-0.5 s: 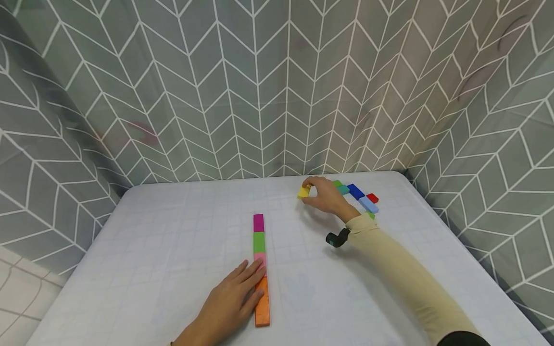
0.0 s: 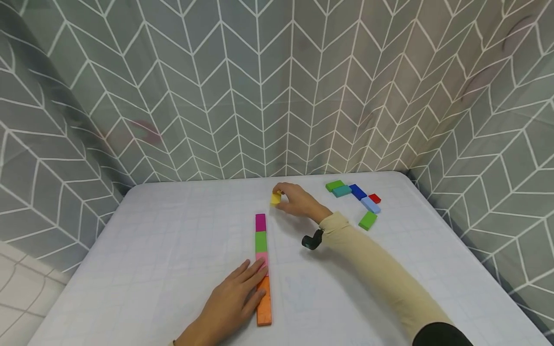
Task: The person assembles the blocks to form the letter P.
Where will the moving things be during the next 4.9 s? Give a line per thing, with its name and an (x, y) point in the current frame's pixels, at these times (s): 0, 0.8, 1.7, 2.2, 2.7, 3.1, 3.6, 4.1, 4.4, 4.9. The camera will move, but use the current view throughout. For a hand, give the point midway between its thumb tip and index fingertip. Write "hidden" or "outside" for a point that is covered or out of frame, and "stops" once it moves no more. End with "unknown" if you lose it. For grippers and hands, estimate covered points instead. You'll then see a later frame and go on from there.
yellow block: (276, 198) (259, 204) stops
teal block: (342, 191) (342, 191) (342, 191) (342, 191) (342, 191) (342, 191) (341, 191) (339, 194) (336, 193) (309, 188)
right hand: (273, 201) (255, 207) (257, 209) (284, 197) (320, 188) (337, 187) (340, 189) (340, 195) (337, 194) (310, 188)

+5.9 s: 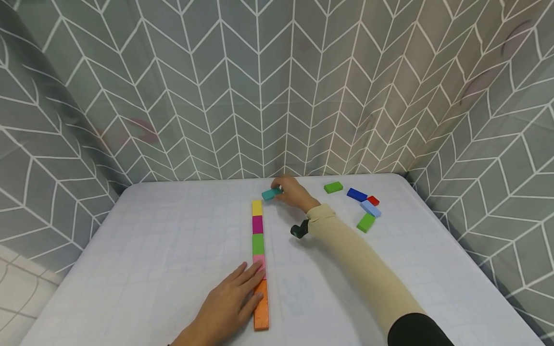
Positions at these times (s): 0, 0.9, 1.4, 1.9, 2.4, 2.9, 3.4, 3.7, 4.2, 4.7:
green block: (333, 186) (333, 186) (333, 186) (333, 187) (332, 188) (332, 189) (306, 187) (297, 189) (289, 191) (286, 193)
right hand: (272, 194) (269, 195) (295, 185) (321, 184) (332, 187) (331, 190) (307, 188) (296, 190) (287, 192) (285, 194)

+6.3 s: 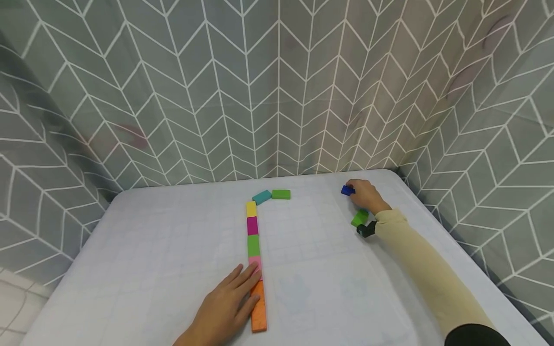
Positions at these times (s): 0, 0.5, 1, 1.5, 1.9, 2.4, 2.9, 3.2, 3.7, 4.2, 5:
dark blue block: (348, 190) (344, 190) (316, 196) (297, 202) stops
light blue block: (363, 204) (363, 204) (363, 204) (363, 204) (363, 204) (363, 204) (363, 204) (360, 202) (342, 205) (308, 221) (299, 221)
right hand: (350, 191) (345, 191) (314, 198) (294, 202) (292, 202) (325, 193) (365, 199) (365, 201) (338, 201) (304, 218) (298, 224)

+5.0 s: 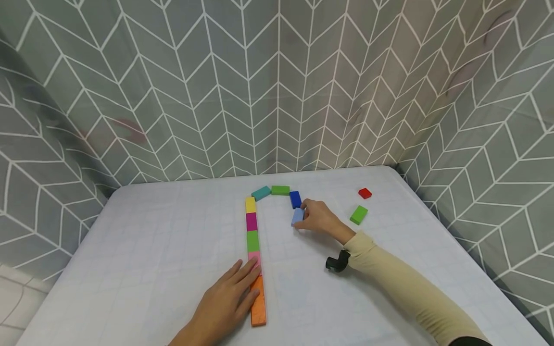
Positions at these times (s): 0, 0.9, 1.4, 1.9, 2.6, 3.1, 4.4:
green block: (359, 214) (359, 214) (358, 215) (341, 211) (309, 214) (286, 222) (276, 227)
right hand: (297, 220) (351, 211) (359, 217) (342, 215) (308, 219) (286, 226) (325, 199)

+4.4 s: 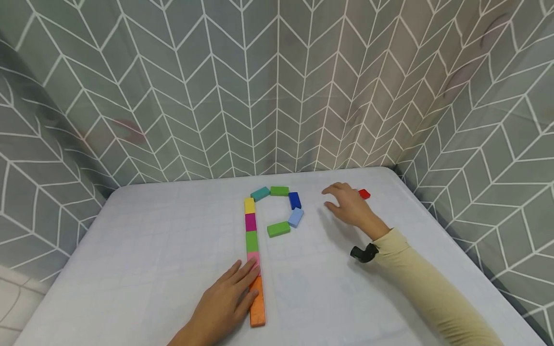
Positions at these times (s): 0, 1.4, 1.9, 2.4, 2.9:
small red block: (364, 194) (332, 193) (297, 207) (264, 224) (262, 227)
right hand: (324, 199) (330, 196) (294, 210) (260, 227) (255, 231)

